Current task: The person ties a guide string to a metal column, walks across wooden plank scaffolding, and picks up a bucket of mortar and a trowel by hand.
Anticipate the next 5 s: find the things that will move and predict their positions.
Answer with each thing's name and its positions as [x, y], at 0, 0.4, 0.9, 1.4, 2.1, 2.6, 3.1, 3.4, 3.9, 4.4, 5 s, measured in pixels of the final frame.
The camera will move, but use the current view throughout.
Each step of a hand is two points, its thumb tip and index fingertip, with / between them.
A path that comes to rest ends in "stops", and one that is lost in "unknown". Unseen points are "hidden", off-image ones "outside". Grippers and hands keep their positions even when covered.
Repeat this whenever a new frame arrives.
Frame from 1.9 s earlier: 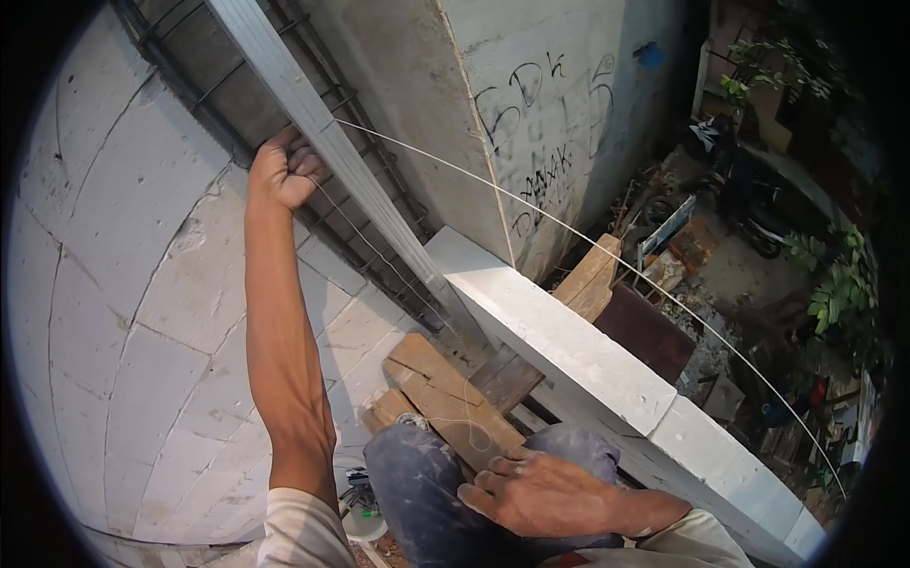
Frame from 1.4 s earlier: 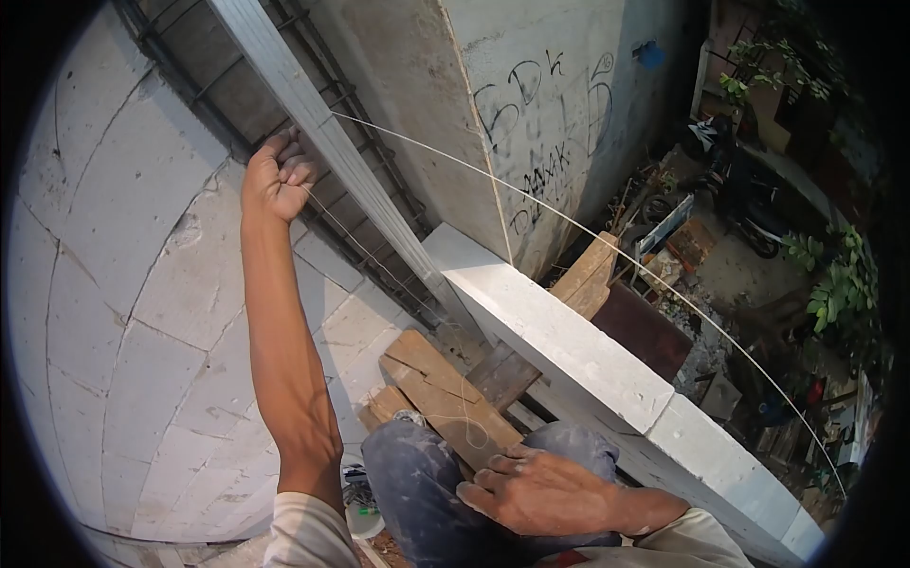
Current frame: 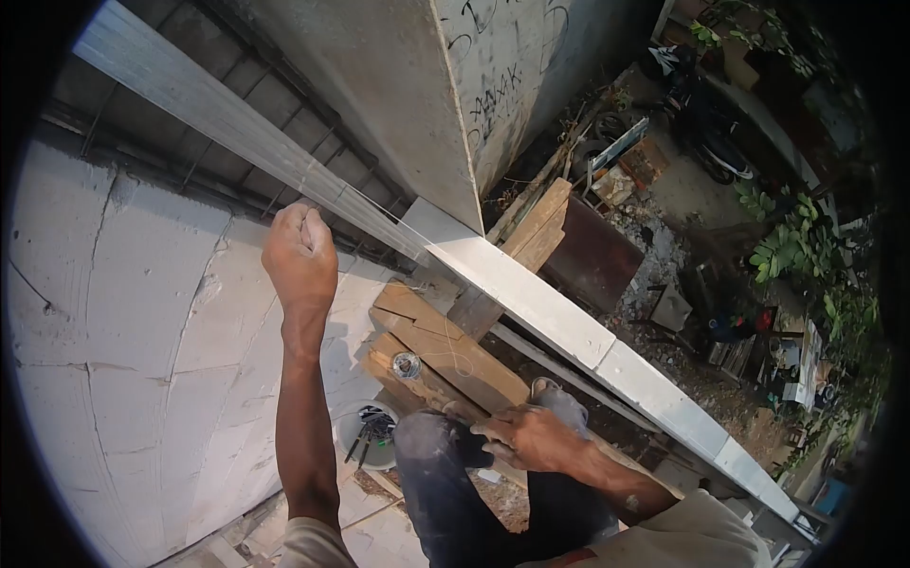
thin white guide string: [405, 226] [410, 248] [393, 248] [393, 238] [315, 221] [302, 172] [317, 151] [313, 164] [247, 224] [241, 237] [290, 199]
left hand: [313, 213]/[312, 210] [307, 210]/[310, 213] [294, 202]/[297, 214] [294, 207]/[300, 199] [296, 217]/[299, 220] [266, 218]/[283, 220] [307, 130]/[324, 134] [251, 155]/[277, 151] [209, 291]/[211, 311] [220, 339]/[224, 364] [295, 435]/[307, 455]
right hand: [495, 442]/[481, 423] [550, 378]/[561, 337] [525, 324]/[524, 307] [524, 287]/[515, 279] [329, 205]/[332, 232] [343, 111]/[327, 114] [319, 89]/[303, 98] [322, 128]/[314, 141] [324, 202]/[344, 180] [320, 179]/[337, 170] [248, 217]/[261, 235]

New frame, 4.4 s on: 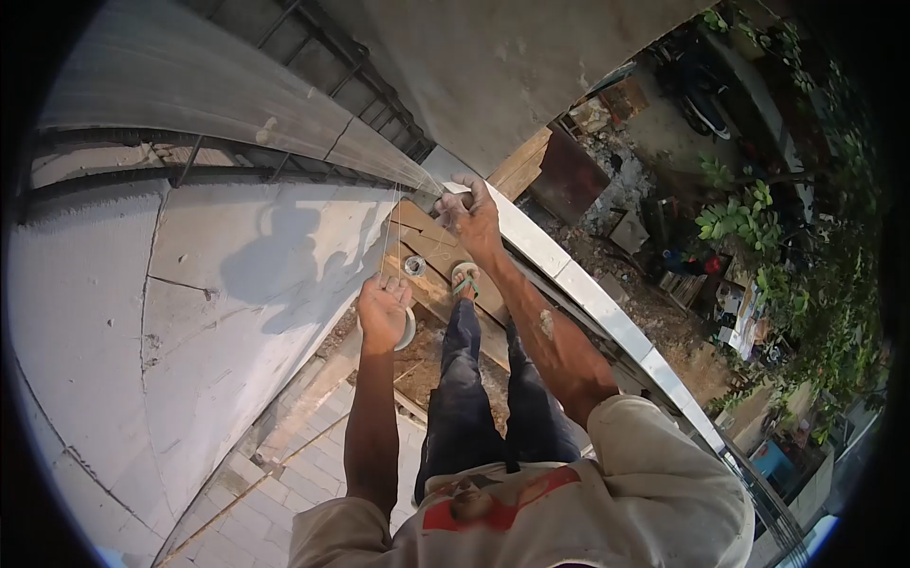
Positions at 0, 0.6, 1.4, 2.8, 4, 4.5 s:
thin white guide string: [392, 220] [427, 204] [427, 170] [424, 180] [412, 201] [408, 199]
left hand: [377, 274]/[380, 287] [433, 314]/[440, 322] [357, 168]/[366, 164] [364, 164]/[390, 157] [393, 221]/[401, 224] [388, 234]/[395, 237]
right hand: [447, 199]/[449, 189] [419, 220]/[416, 224] [448, 149]/[436, 152] [439, 190]/[435, 194] [431, 271]/[429, 260] [407, 218]/[396, 210]

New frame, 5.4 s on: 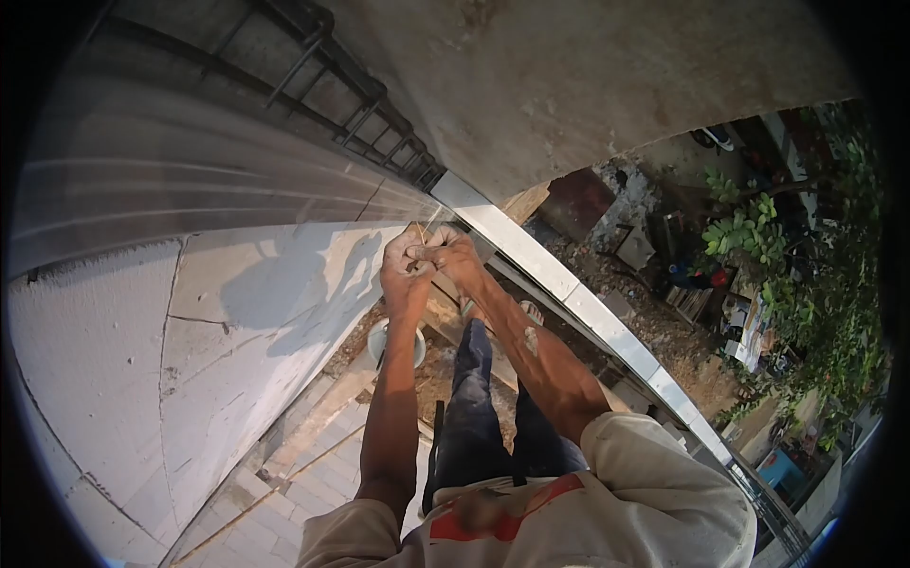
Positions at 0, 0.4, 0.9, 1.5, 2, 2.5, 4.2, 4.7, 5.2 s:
thin white guide string: [429, 227] [430, 227] [431, 224] [431, 219] [430, 218] [433, 217] [434, 263] hidden hidden
left hand: [430, 262]/[413, 235] [419, 260]/[424, 261] [425, 252]/[420, 249] [425, 248]/[423, 240] [417, 246]/[419, 243] [430, 323]/[421, 309] [501, 411]/[493, 405] [530, 398]/[526, 398] [568, 336]/[566, 335]
right hand: [414, 250]/[430, 251] [415, 244]/[420, 248] [420, 236]/[428, 237] [419, 230]/[420, 235] [423, 235]/[420, 238] [419, 226]/[430, 229] [613, 407]/[616, 397] [622, 460]/[616, 466] [512, 493]/[519, 490]

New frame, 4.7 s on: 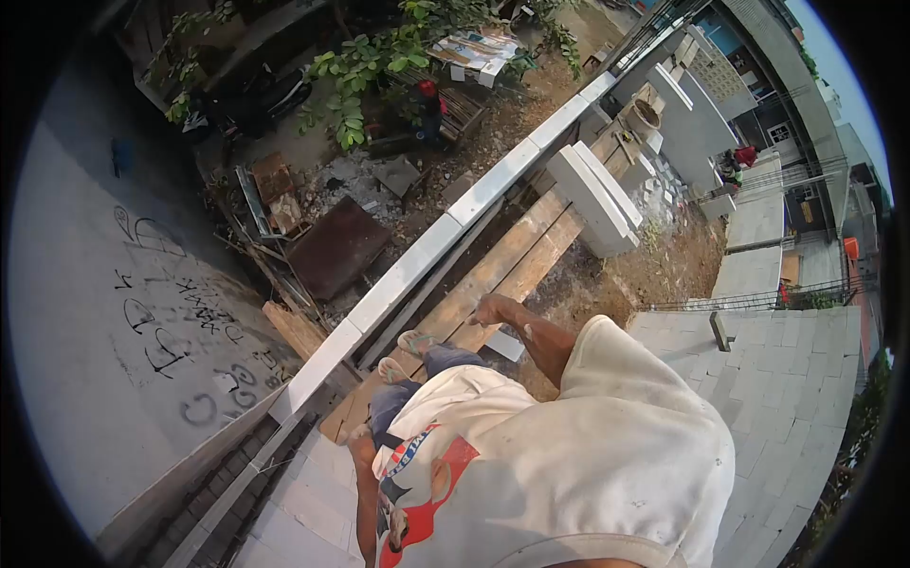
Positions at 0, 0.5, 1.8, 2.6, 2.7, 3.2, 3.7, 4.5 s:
left hand: [371, 429]/[373, 430] [338, 382]/[338, 382] [526, 219]/[519, 219] [602, 149]/[595, 150] [611, 145]/[605, 147] [586, 139]/[584, 136] [632, 110]/[631, 115] [667, 86]/[663, 87]
right hand: [469, 325]/[483, 325] [511, 423]/[513, 412] [604, 321]/[605, 316] [656, 254]/[653, 250] [646, 257]/[640, 258] [654, 235]/[651, 236] [681, 191]/[677, 190] [701, 150]/[701, 151]

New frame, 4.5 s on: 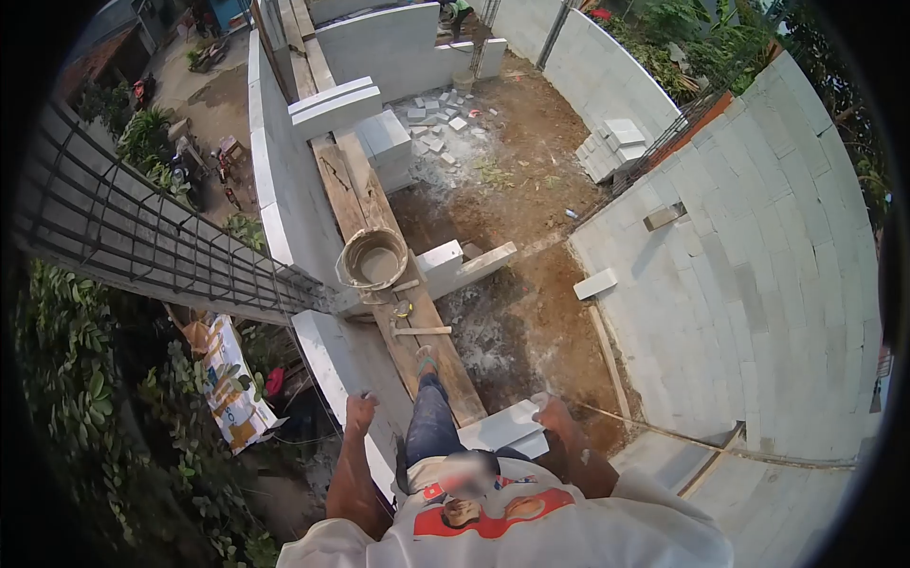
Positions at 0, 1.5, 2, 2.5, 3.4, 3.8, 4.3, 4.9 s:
left hand: [374, 394]/[373, 390] [302, 239]/[304, 248] [266, 128]/[266, 134] [278, 147]/[277, 149] [282, 48]/[283, 51] [286, 22]/[287, 26] outside outside
right hand: [537, 416]/[535, 399] [451, 204]/[458, 204] [414, 111]/[416, 107] [429, 115]/[438, 112] [371, 30]/[379, 31] [311, 3]/[315, 7] outside outside

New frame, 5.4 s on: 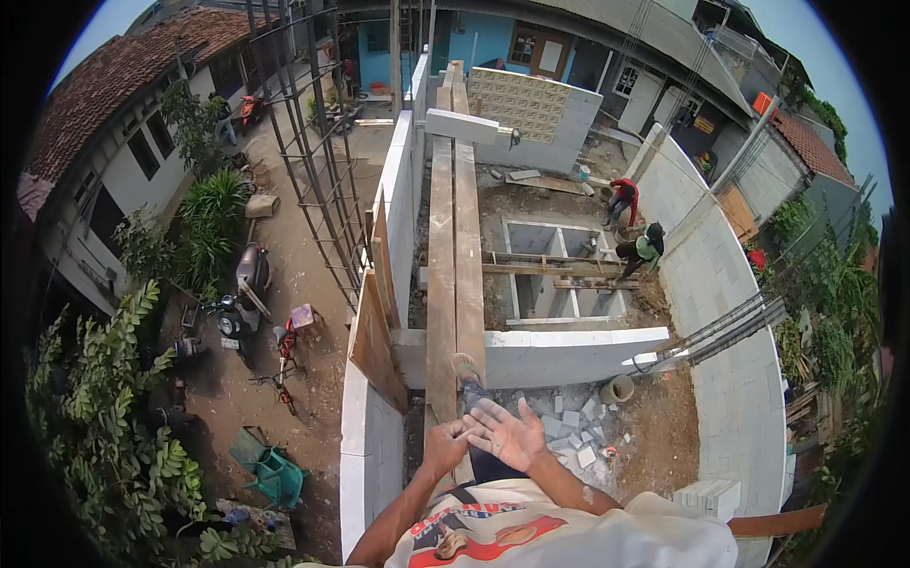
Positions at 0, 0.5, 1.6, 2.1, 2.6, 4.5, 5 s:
left hand: [475, 429]/[466, 440] [437, 365]/[441, 370] unknown
right hand: [526, 398]/[483, 403] [431, 318]/[428, 333] unknown

